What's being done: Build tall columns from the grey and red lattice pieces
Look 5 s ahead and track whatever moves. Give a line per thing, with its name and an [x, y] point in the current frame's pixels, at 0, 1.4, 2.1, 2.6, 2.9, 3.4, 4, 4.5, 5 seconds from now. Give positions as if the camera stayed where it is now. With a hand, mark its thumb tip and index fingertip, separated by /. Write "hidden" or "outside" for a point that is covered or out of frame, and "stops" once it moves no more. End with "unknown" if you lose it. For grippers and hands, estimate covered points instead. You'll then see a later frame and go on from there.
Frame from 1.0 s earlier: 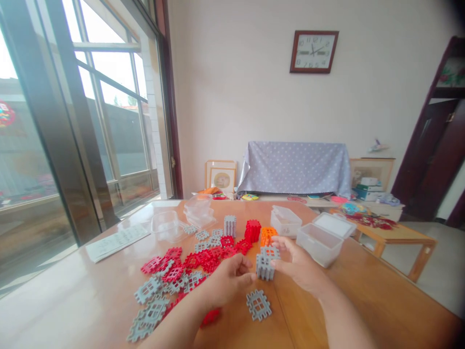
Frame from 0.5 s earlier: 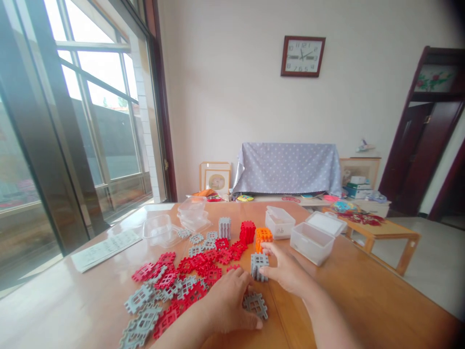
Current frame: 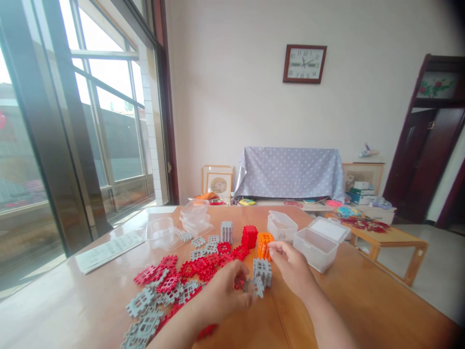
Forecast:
grey lattice piece: [254, 287] [253, 269] [263, 260] [262, 262] stops
grey lattice piece: hidden hidden hidden hidden hidden hidden hidden [198, 257] [236, 255]
left hand: [254, 300]/[249, 281] [245, 265]/[243, 269] [235, 256]/[233, 259] [210, 243]/[207, 244] [198, 246]/[196, 244] [214, 269]/[214, 263] [197, 263]/[198, 253] [192, 261]/[197, 254] [232, 261]/[226, 259]
right hand: [272, 252]/[269, 248] [255, 267]/[251, 249] [271, 271]/[266, 247] [270, 269]/[266, 251] [268, 255]/[266, 249] [268, 254]/[266, 249] [267, 254]/[265, 250] [267, 253]/[265, 250] [254, 267]/[254, 244]

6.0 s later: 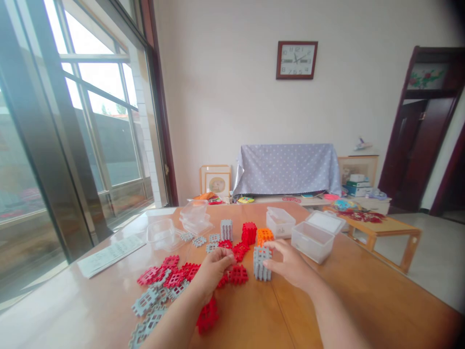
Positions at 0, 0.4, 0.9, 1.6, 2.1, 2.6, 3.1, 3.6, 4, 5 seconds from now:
left hand: [236, 257]/[232, 259] [233, 258]/[230, 259] [238, 287]/[243, 272] [226, 273]/[226, 259] [220, 278]/[224, 267] [230, 269]/[232, 243] [222, 297]/[227, 280] [210, 286]/[216, 275] [209, 262]/[214, 254] [197, 309]/[193, 279]
right hand: [267, 262]/[264, 247] [266, 263]/[262, 245] [266, 251]/[263, 243] [266, 249]/[263, 246] [265, 248]/[262, 246] [266, 247]/[263, 242] [268, 250]/[263, 241] [272, 246]/[268, 240] [270, 246]/[266, 241] [264, 255]/[262, 248]

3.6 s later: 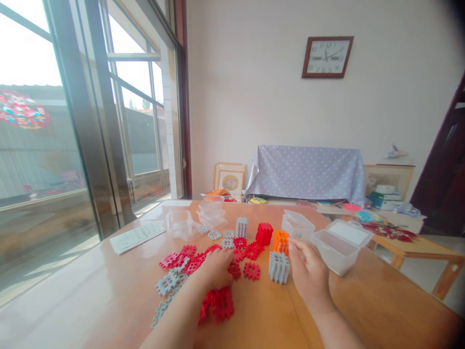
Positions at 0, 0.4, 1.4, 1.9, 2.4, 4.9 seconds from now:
small grey lattice piece: [214, 235] [214, 235] [214, 235] [214, 235] [201, 231] [222, 241]
left hand: [227, 278]/[232, 269] [227, 255]/[231, 249] [216, 297]/[211, 269] [205, 255]/[208, 254] [194, 257]/[200, 258] [206, 259]/[208, 247]
right hand: [294, 249]/[289, 242] [292, 249]/[287, 243] [284, 257]/[282, 250] [239, 257]/[233, 253] [205, 238]/[198, 232] [219, 233]/[223, 238]

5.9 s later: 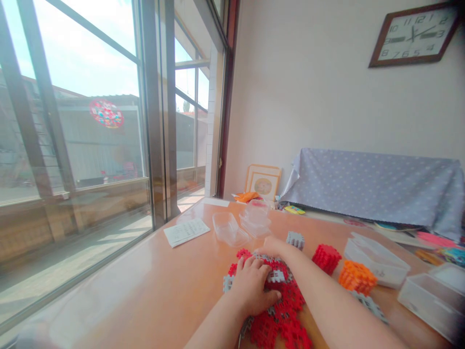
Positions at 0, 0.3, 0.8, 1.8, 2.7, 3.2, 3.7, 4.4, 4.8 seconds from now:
grey lattice piece: hidden hidden hidden hidden [310, 293] [310, 293] [313, 290] [370, 307] [381, 295]
left hand: [282, 300]/[275, 277] [283, 301]/[276, 276] [283, 302]/[276, 276] [267, 254]/[266, 261] [266, 249]/[263, 249] [303, 299]/[310, 277] [303, 299]/[313, 283] [368, 328]/[362, 297] [355, 312]/[350, 280]
right hand: [259, 243]/[261, 240] [258, 254]/[261, 251] [257, 253]/[259, 251] [285, 258]/[289, 262] [402, 280]/[399, 298] [403, 280]/[404, 302] [405, 279]/[395, 294] [384, 326]/[362, 286] [391, 308]/[374, 279]

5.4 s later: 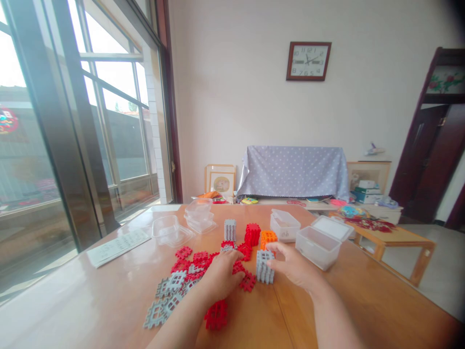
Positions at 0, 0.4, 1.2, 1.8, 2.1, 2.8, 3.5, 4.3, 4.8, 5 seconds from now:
grey lattice piece: hidden hidden hidden [228, 253] [227, 252] [242, 250] [263, 249] [265, 254] stops
left hand: [240, 275]/[246, 260] [243, 279]/[247, 261] [239, 281]/[244, 259] [222, 258]/[225, 247] [222, 262]/[224, 261] [236, 244]/[239, 247] [239, 245]/[240, 246] [219, 245]/[218, 245] [217, 284]/[215, 265] [211, 275]/[214, 264]
right hand: [270, 262]/[265, 247] [271, 267]/[265, 248] [271, 266]/[264, 250] [270, 241]/[268, 237] [271, 240]/[268, 237] [259, 258]/[255, 233] [266, 258]/[264, 241] [268, 250]/[268, 241] [266, 246]/[264, 240] [265, 245]/[263, 240]

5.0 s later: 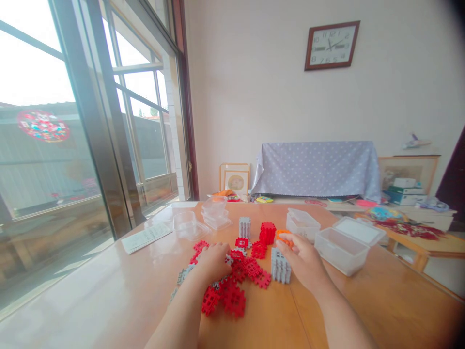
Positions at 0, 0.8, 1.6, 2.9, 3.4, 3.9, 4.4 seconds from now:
grey lattice piece: [227, 260] [254, 239] [264, 249] [281, 250] hidden hidden hidden
left hand: [226, 268]/[229, 258] [246, 242]/[250, 238] [261, 248]/[256, 241] [243, 241]/[240, 241] [247, 275]/[251, 259] [236, 255]/[235, 251] [232, 257]/[238, 255]
right hand: [281, 243]/[279, 238] [274, 247]/[272, 235] [269, 261]/[264, 237] [286, 246]/[284, 231] [274, 247]/[269, 247] [275, 244]/[271, 248] [278, 242]/[274, 246]

